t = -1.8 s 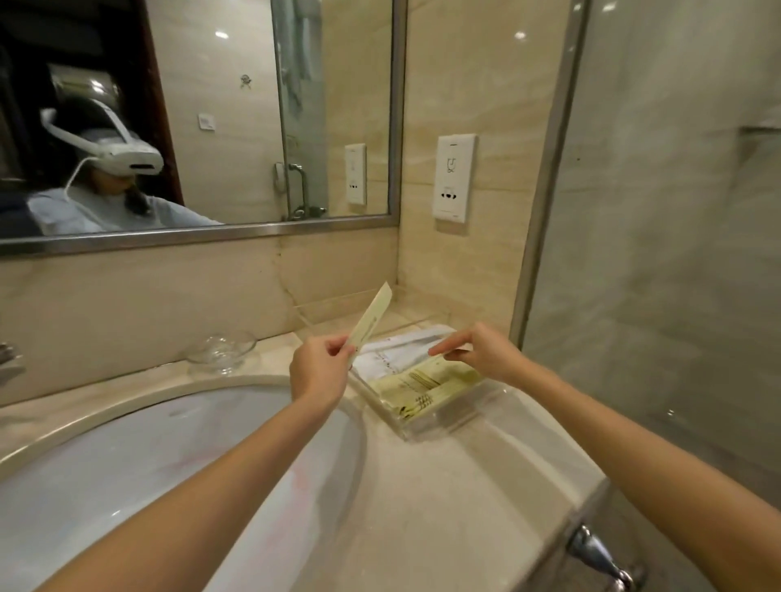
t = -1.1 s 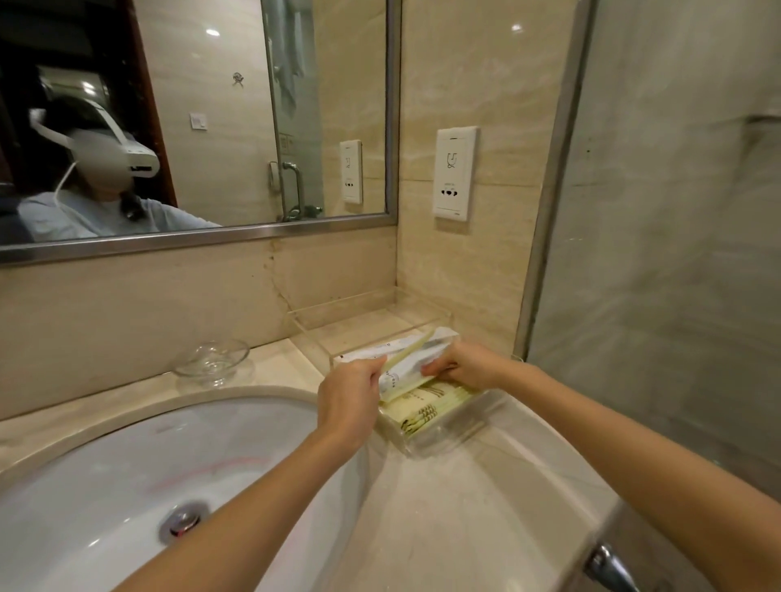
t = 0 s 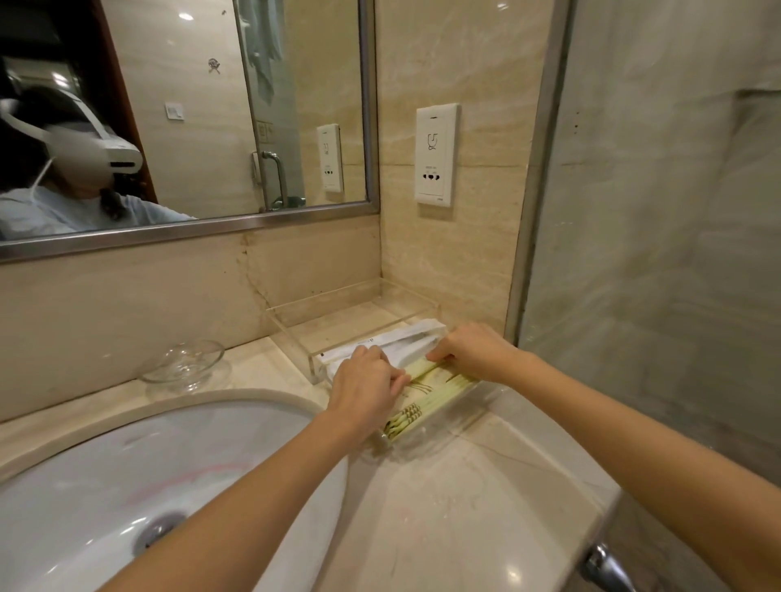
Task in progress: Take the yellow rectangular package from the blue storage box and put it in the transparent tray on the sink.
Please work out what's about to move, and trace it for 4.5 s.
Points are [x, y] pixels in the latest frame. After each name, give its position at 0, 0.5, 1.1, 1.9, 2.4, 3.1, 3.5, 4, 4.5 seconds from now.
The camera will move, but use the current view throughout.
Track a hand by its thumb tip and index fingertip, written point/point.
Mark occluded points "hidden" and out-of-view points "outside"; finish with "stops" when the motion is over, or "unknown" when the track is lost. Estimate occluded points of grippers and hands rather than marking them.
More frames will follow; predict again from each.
yellow rectangular package: [416, 371] [418, 365] [334, 325] stops
transparent tray: [412, 393] [412, 393] [412, 387] [404, 376] [398, 374] [372, 354] [362, 348] [357, 341] [340, 328]
left hand: [409, 371]/[408, 379] [413, 379]/[408, 382] [415, 429]/[392, 377] [397, 409]/[390, 367] [387, 408]/[385, 369] [355, 381]/[365, 345] [345, 378]/[354, 327] [375, 368]/[357, 327] [347, 347]/[346, 318]
right hand: [433, 353]/[430, 355] [469, 343]/[458, 333] [482, 359]/[497, 357] [485, 360]/[496, 344] [479, 359]/[491, 341] [439, 338]/[460, 328] [386, 341]/[382, 316] [384, 332]/[374, 314] [358, 327]/[350, 313]

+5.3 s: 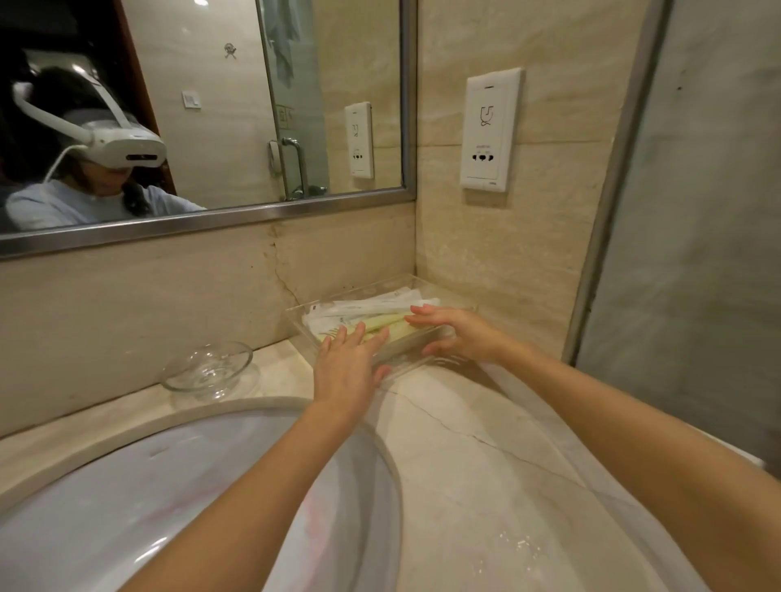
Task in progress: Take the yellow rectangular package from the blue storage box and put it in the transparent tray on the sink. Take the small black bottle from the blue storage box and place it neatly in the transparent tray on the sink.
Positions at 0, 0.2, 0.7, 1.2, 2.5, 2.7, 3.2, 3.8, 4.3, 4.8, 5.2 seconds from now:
left hand: [388, 359]/[386, 320] [389, 359]/[387, 319] [423, 379]/[417, 354] [738, 571]/[738, 525] outside outside outside outside outside outside outside
right hand: [422, 353]/[407, 318] [438, 351]/[419, 315] [466, 343]/[462, 336] [756, 520]/[737, 511] outside outside outside outside outside outside outside

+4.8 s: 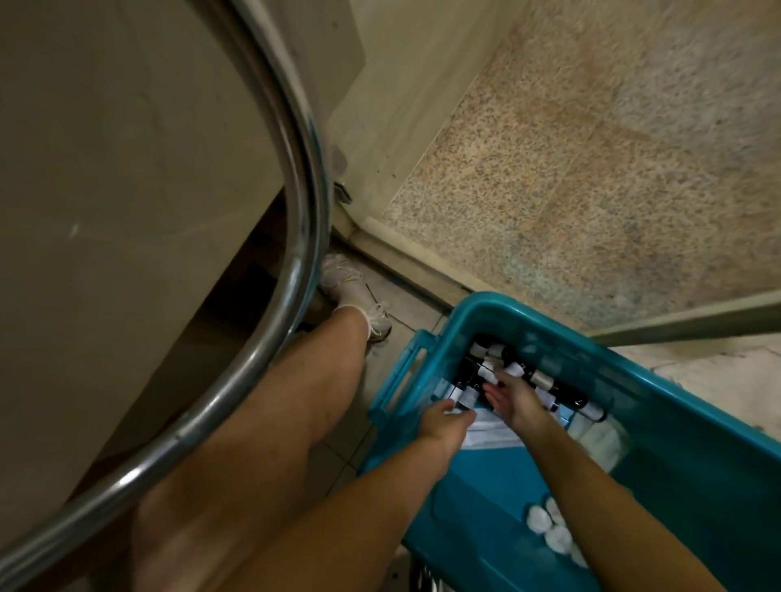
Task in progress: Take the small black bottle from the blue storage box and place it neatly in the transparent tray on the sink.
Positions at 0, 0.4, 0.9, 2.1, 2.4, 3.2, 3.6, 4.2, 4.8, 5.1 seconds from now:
small black bottle: hidden [470, 410] [478, 417] [544, 433] hidden hidden hidden hidden hidden hidden
small black bottle: hidden hidden [509, 414] [599, 415] hidden hidden hidden hidden hidden hidden
left hand: [477, 415]/[458, 406] [490, 417]/[486, 423] [497, 425]/[487, 427] [569, 444]/[554, 424] outside unknown
right hand: [494, 370]/[489, 370] [488, 433]/[483, 430] [506, 419]/[517, 402] [580, 430]/[569, 404] unknown

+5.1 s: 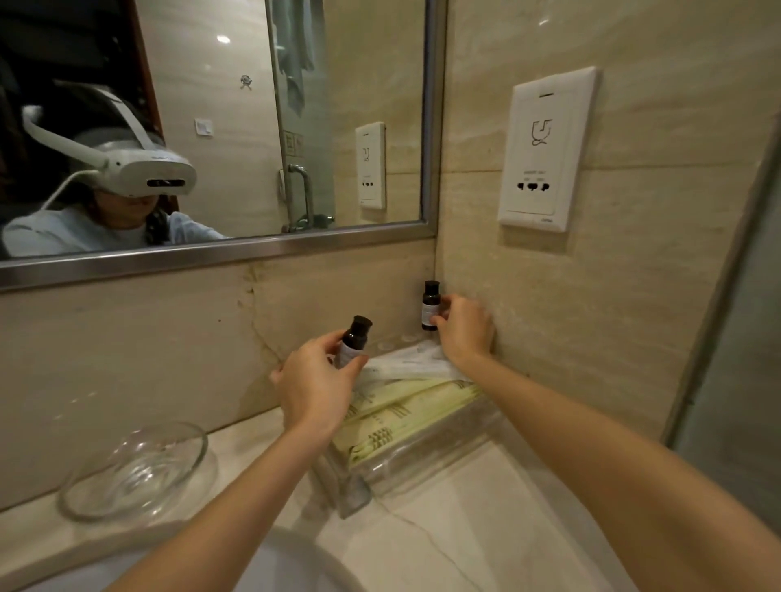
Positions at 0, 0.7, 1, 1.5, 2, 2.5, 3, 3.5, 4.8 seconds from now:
small black bottle: [351, 344] [398, 311] [420, 307] stops
left hand: [365, 346]/[347, 325] [406, 325]/[392, 312] [415, 317]/[402, 314] [420, 316]/[422, 315] [444, 373]/[443, 350] unknown
right hand: [434, 315]/[443, 301] [443, 315]/[441, 313] [442, 316]/[436, 308] [442, 320]/[427, 317] [486, 373]/[474, 364] outside unknown

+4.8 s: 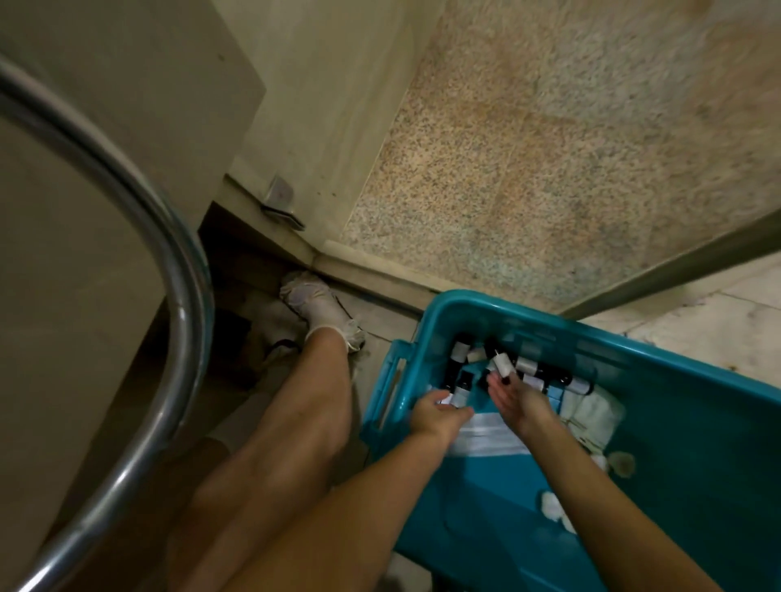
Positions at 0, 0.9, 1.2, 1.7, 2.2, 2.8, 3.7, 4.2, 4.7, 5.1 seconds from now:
small black bottle: hidden [447, 392] [442, 392] [442, 390] [505, 408] hidden hidden hidden hidden hidden
small black bottle: hidden hidden hidden [463, 394] [552, 405] hidden hidden hidden hidden hidden
left hand: [474, 409]/[452, 397] [465, 399]/[461, 398] [460, 403]/[458, 401] [459, 407]/[459, 404] [525, 429]/[518, 405] unknown
right hand: [505, 377]/[494, 378] [461, 357]/[458, 348] [444, 363]/[443, 354] [449, 405]/[440, 407] [568, 409]/[526, 373] unknown

